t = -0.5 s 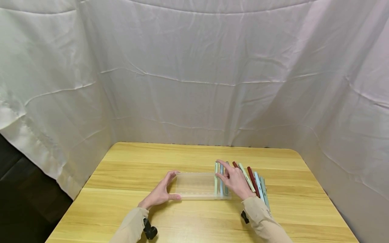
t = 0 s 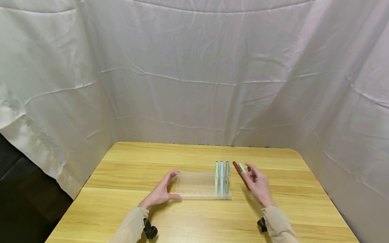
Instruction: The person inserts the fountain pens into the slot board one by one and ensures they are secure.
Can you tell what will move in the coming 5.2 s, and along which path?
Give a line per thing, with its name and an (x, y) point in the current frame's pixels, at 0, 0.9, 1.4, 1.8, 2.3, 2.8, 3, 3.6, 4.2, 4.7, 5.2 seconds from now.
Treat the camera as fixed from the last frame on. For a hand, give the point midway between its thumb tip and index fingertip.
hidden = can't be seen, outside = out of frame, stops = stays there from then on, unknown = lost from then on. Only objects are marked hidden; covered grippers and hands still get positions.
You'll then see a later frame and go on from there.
grey-green fountain pen: (265, 193) (265, 193) (265, 195) (264, 195) (265, 196) (266, 193) (267, 191) (262, 188) (256, 185) (249, 183) (243, 180)
right hand: (244, 169) (264, 180) (264, 181) (264, 183) (264, 182) (265, 178) (266, 177) (262, 174) (256, 170) (249, 169) (247, 165)

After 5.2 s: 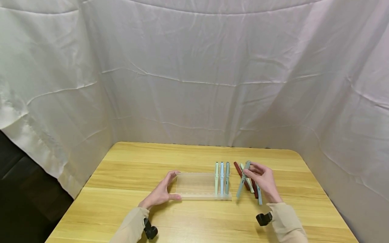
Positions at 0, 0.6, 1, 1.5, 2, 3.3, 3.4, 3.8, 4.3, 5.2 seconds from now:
grey-green fountain pen: (243, 180) (234, 178) (228, 176) (222, 176) (218, 177) (212, 179) stops
right hand: (248, 166) (238, 166) (232, 165) (226, 165) (221, 166) (214, 170) (214, 169) (213, 169) (212, 168) (257, 170)

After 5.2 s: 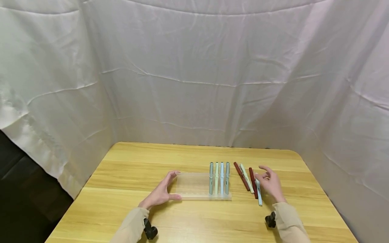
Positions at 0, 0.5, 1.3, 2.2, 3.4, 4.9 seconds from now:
light blue fountain pen: (259, 189) (259, 189) (258, 190) (260, 192) (261, 188) (248, 182)
right hand: (257, 170) (259, 176) (259, 178) (259, 181) (260, 174) (248, 166)

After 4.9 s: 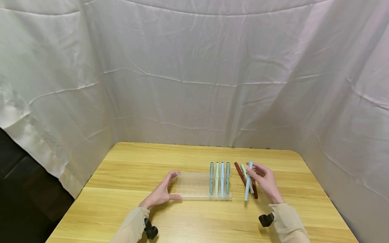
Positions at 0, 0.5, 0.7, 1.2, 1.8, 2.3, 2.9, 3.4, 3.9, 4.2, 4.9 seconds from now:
light blue fountain pen: (249, 182) (241, 179) (237, 178) (227, 177) (216, 177) (213, 176) (210, 179) (208, 180) stops
right hand: (248, 166) (241, 166) (237, 166) (229, 166) (219, 166) (216, 166) (211, 169) (208, 170) stops

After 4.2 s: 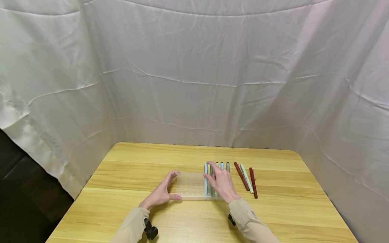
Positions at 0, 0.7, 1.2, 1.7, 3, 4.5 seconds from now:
right hand: (206, 169) (206, 169) (218, 166) (253, 167) (252, 174) (254, 169)

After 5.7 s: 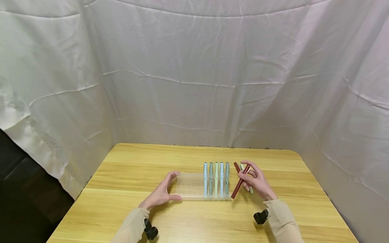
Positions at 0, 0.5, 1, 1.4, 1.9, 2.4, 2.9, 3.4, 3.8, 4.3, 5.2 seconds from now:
dark red fountain pen: (241, 181) (235, 179) (228, 178) (222, 178) (212, 178) (208, 178) (205, 179) (202, 180) stops
right hand: (242, 168) (241, 166) (232, 170) (225, 171) (216, 171) (211, 170) (207, 170) (203, 170) (202, 171) stops

